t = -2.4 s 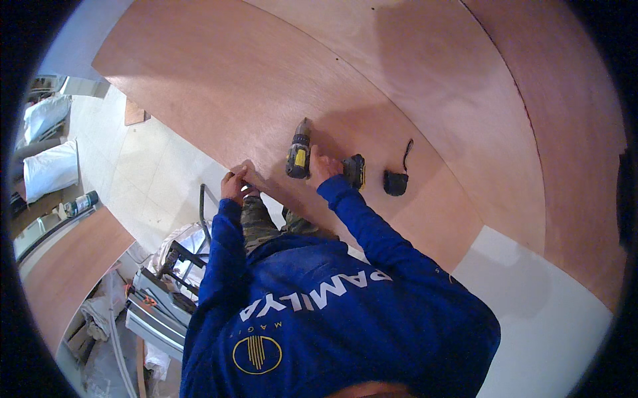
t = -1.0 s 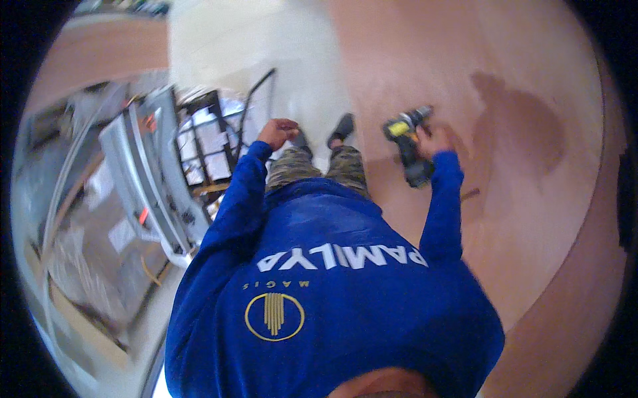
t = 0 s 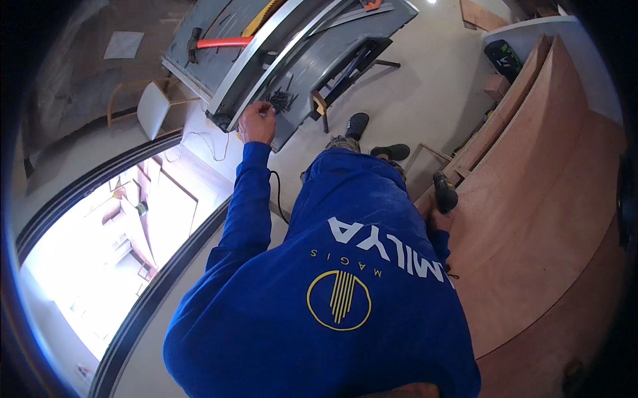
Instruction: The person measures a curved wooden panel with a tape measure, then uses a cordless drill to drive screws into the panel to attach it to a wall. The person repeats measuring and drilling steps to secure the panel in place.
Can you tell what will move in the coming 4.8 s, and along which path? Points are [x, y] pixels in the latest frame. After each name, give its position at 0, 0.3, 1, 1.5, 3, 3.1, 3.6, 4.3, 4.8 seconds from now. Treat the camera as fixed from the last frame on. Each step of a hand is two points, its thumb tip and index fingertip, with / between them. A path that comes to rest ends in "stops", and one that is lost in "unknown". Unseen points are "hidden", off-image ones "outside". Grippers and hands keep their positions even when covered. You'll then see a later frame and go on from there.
black and yellow cordless drill: [443, 196] [433, 190] [434, 184] [440, 183] [446, 222] [447, 223] [454, 225] [465, 217] [469, 216]
left hand: [272, 110]/[267, 106] [275, 118]/[269, 114] [270, 115]/[267, 121] [255, 116]/[258, 118] [453, 177]/[452, 182] [453, 178]/[453, 182] [452, 187]/[453, 193] [453, 184]/[456, 188] [457, 181]/[457, 187]
right hand: [433, 195]/[436, 198] [421, 195]/[426, 193] [424, 190]/[430, 187] [427, 193]/[430, 187] [446, 221]/[449, 219] [445, 222]/[451, 218] [449, 231]/[460, 220] [462, 218]/[466, 215] [467, 218]/[469, 215]

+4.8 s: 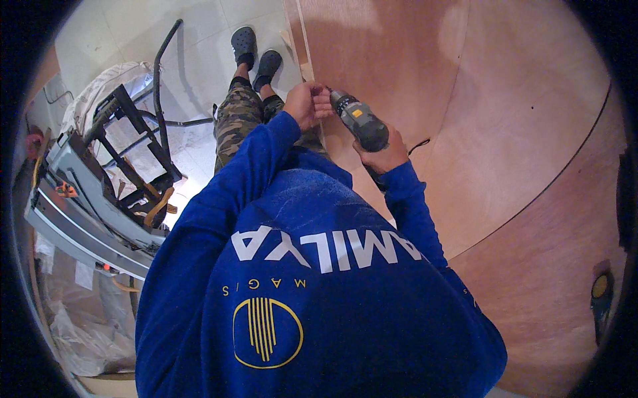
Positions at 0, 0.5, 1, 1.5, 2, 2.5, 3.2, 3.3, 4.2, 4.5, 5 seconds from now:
black and yellow cordless drill: [364, 125] [364, 123] [363, 122] [362, 122] [360, 122] [360, 128] [381, 139] [377, 135] [323, 77] [275, 91] [248, 116]
left hand: [320, 86]/[326, 93] [310, 79]/[308, 83] [316, 61]/[312, 71] [318, 62]/[311, 75] [318, 66]/[312, 73] [319, 65]/[312, 77] [287, 81]/[282, 78] [266, 85]/[265, 80] [164, 238]/[164, 237] [155, 240]/[155, 238] [147, 225]/[149, 225]
right hand: [356, 144]/[361, 129] [356, 145]/[360, 127] [362, 140]/[363, 126] [366, 146]/[364, 121] [367, 150]/[365, 123] [370, 147]/[364, 121] [374, 143]/[365, 131] [369, 136]/[365, 129] [313, 102]/[317, 92] [273, 112]/[277, 103] [245, 142]/[251, 119]

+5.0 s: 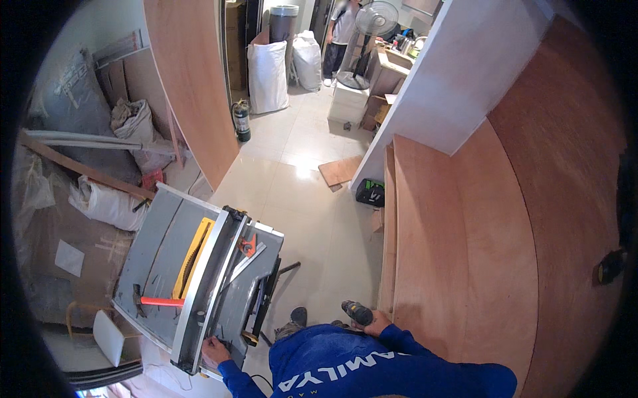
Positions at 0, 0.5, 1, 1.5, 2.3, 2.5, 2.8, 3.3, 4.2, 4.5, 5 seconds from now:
black and yellow cordless drill: [359, 314] [354, 317] [352, 315] [358, 315] [402, 214] [412, 206] [406, 198] [407, 186] [405, 211] [402, 206] [396, 186]
handful of black screws: hidden hidden hidden [230, 299] [342, 168] [340, 166] hidden hidden hidden hidden hidden
left hand: [212, 337]/[211, 340] [207, 337]/[209, 339] [208, 344]/[209, 344] [226, 298]/[224, 289] [344, 166]/[343, 168] [343, 164]/[342, 167] [356, 158]/[356, 161] [393, 173]/[393, 176] [371, 153]/[370, 156] [367, 165]/[365, 166] [394, 160]/[394, 161]
right hand: [352, 326]/[356, 320] [348, 329]/[353, 321] [349, 327]/[351, 318] [358, 325]/[357, 313] [397, 217]/[401, 214] [403, 206]/[405, 206] [398, 199]/[400, 201] [397, 185]/[399, 188] [399, 205]/[402, 210] [396, 196]/[398, 203] [389, 179]/[392, 185]

